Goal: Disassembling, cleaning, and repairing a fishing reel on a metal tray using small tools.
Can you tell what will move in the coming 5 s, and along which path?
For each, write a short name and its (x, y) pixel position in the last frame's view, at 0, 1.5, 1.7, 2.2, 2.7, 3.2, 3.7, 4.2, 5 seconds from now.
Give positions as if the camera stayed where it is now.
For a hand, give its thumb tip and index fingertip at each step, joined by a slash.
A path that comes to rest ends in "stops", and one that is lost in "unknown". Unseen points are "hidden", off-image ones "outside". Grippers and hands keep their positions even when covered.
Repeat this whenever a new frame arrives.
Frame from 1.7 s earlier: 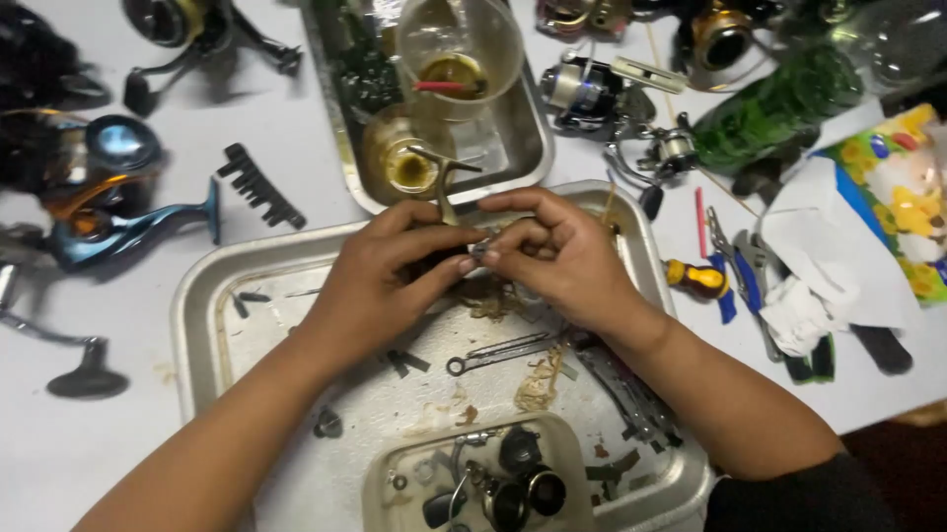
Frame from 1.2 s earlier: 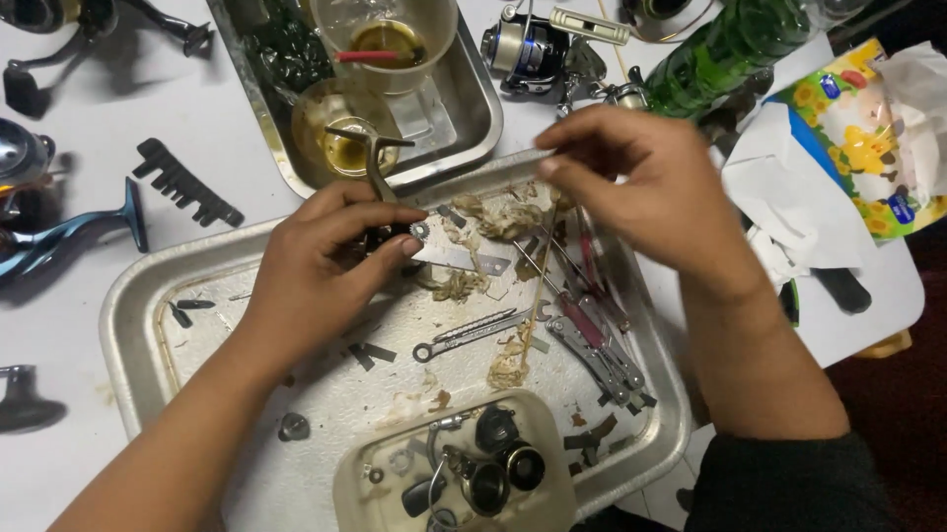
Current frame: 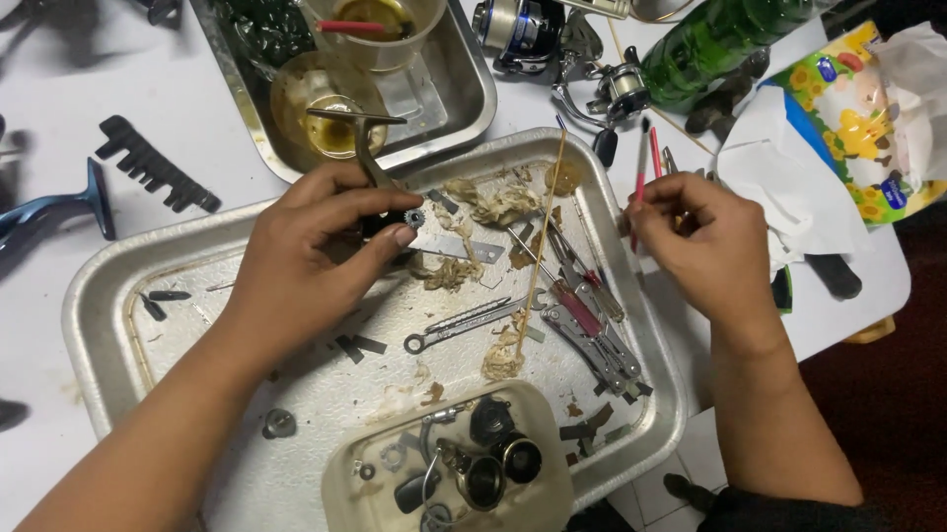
thin red-handled brush: (639, 185) (501, 216) (511, 216) (686, 157) (617, 176) (617, 177) (624, 173) (639, 161) (695, 157)
thin wooden skewer: (542, 244) (508, 244) (517, 247) stops
left hand: (408, 236)/(417, 200) (397, 227)/(404, 193) (394, 228)/(401, 190) (401, 229)/(406, 197) (407, 235)/(411, 204) stops
right hand: (640, 210)/(632, 208) (509, 247)/(494, 239) (517, 255)/(505, 247) (679, 159)/(683, 144) (609, 171)/(608, 174) (613, 170)/(605, 178) (613, 165)/(618, 173) (637, 155)/(639, 153) (719, 135)/(706, 148)

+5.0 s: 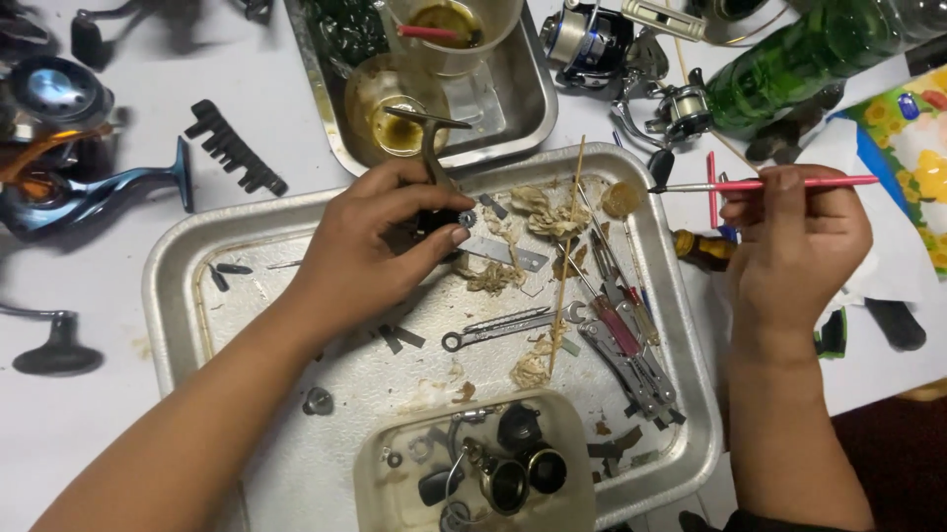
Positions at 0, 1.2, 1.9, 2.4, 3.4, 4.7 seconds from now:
dark fishing reel body with metal foot: (435, 197) (428, 190) (450, 204) stops
small round metal bearing: (468, 219) (467, 212) (485, 238) stops
thin red-handled brush: (762, 185) (680, 186) (598, 239) (603, 252) (614, 250) (616, 253)
left hand: (462, 236)/(469, 207) (466, 230)/(466, 202) (483, 260)/(482, 225) stops
right hand: (788, 165)/(771, 176) (711, 177)/(695, 179) (608, 243)/(605, 231) (607, 256)/(606, 246) (616, 251)/(620, 243) (616, 256)/(619, 246)

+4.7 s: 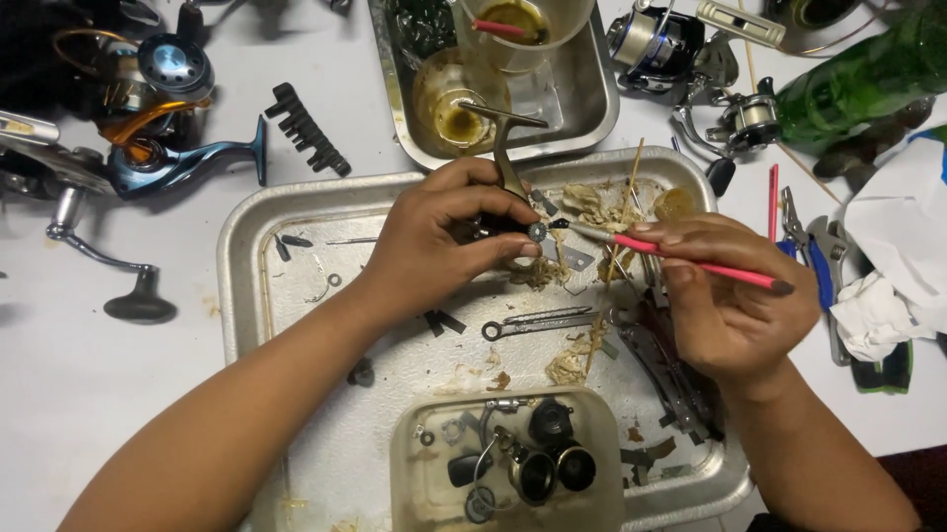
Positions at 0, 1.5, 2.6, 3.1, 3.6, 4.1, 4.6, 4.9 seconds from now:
thin red-handled brush: (669, 256) (643, 278) (654, 264) (652, 255) (663, 250) (652, 265) (681, 254) (764, 265)
right hand: (669, 259)/(673, 248) (641, 284)/(632, 286) (655, 272)/(649, 264) (647, 254)/(648, 250) (660, 250)/(661, 246) (650, 267)/(650, 256) (672, 252)/(667, 245) (730, 252)/(704, 241)

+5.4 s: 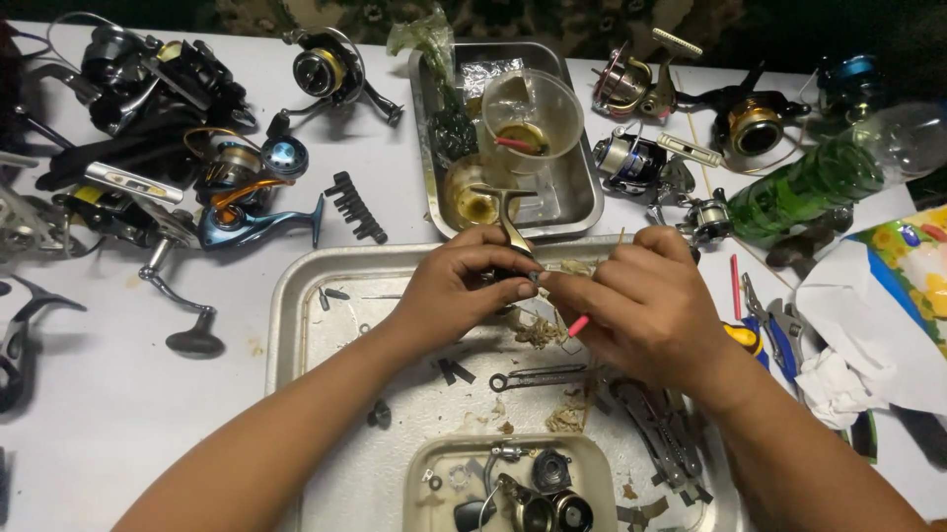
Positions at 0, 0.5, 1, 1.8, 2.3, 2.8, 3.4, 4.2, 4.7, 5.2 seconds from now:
dark fishing reel body with metal foot: (507, 248) (513, 253) (517, 253) (519, 255) (524, 272) (527, 284) stops
small round metal bearing: (534, 276) (546, 276) (559, 276) (564, 268) (551, 287) (543, 303) stops
thin red-handled brush: (589, 315) (565, 312) (618, 276) (612, 282) (593, 287) (581, 296) (589, 307) (595, 309) (578, 317) (572, 321)
left hand: (530, 288)/(535, 269) (530, 296)/(533, 277) (529, 279)/(537, 269) (527, 285)/(544, 264) (534, 306)/(548, 247) (536, 319)/(549, 263) stops
right hand: (558, 288)/(553, 280) (553, 280)/(544, 283) (558, 291)/(561, 271) (563, 278)/(571, 262) (547, 296)/(550, 279) (554, 311)/(547, 297) (570, 313)/(556, 307) (591, 304)/(560, 298) (569, 308)/(550, 300) (559, 312)/(546, 301)

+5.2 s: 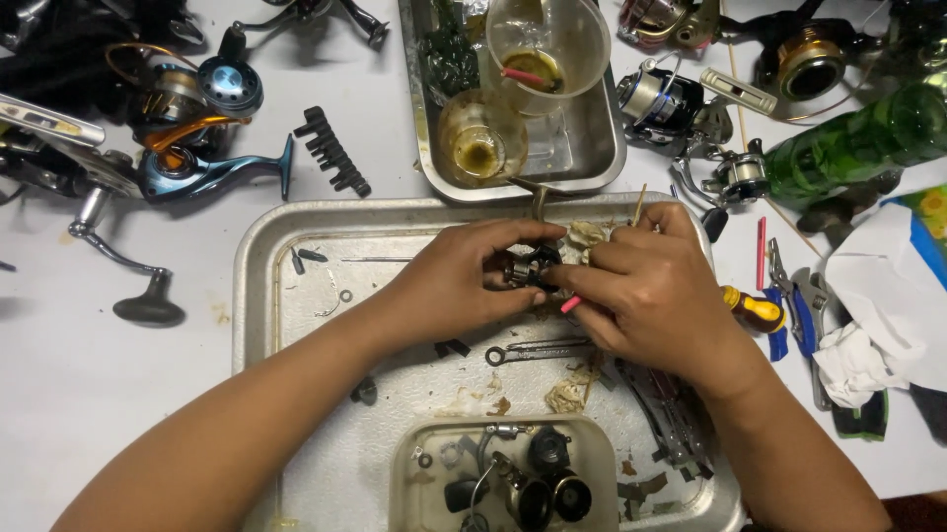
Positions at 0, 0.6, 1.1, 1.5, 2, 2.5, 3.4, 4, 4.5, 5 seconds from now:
dark fishing reel body with metal foot: (534, 257) (535, 244) (531, 240) (527, 233) (532, 236) (530, 238) (535, 249) (534, 252) stops
small round metal bearing: (547, 276) (546, 261) (542, 257) (539, 248) (543, 252) (542, 253) (547, 266) stops
thin red-handled brush: (583, 297) (942, 235) (810, 254) (754, 251) (732, 248) (733, 249) (672, 284) (631, 297) (617, 302) (617, 306)
left hand: (540, 302)/(565, 231) (539, 286)/(564, 224) (535, 280)/(554, 221) (535, 274)/(547, 215) (539, 277)/(555, 218) (538, 278)/(553, 220) (541, 290)/(560, 224) (542, 295)/(563, 224) stops
right hand: (569, 286)/(554, 274) (929, 232)/(923, 162) (776, 245)/(790, 223) (728, 246)/(740, 232) (709, 245)/(715, 231) (709, 246)/(715, 232) (630, 285)/(633, 268) (596, 296)/(598, 281) (587, 296)/(587, 288) (591, 296)/(588, 286)

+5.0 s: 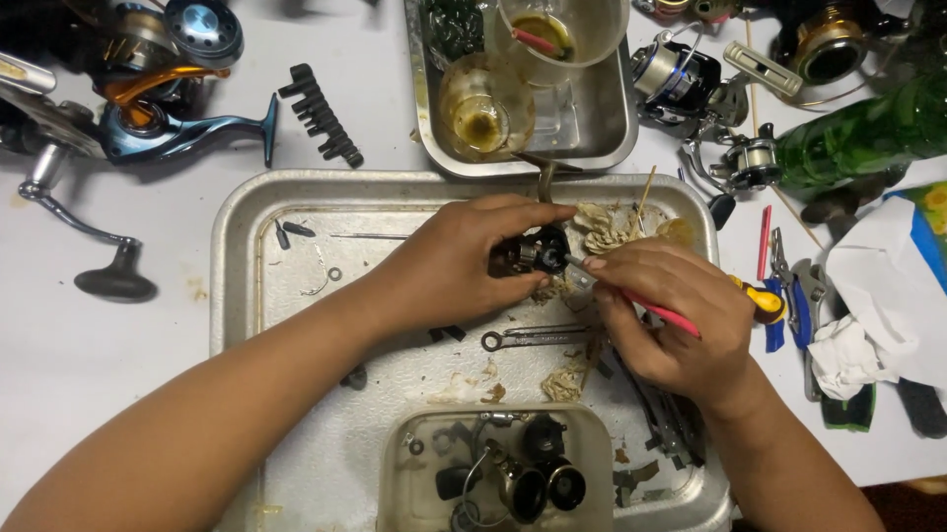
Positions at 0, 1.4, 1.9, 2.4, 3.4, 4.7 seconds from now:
thin red-handled brush: (629, 294) (624, 289) (619, 284) (853, 234) (745, 231) (783, 214)
right hand: (601, 283)/(599, 272) (594, 279)/(590, 271) (579, 273)/(583, 263) (810, 218)/(837, 191) (724, 222)/(734, 208) (770, 194)/(782, 182)

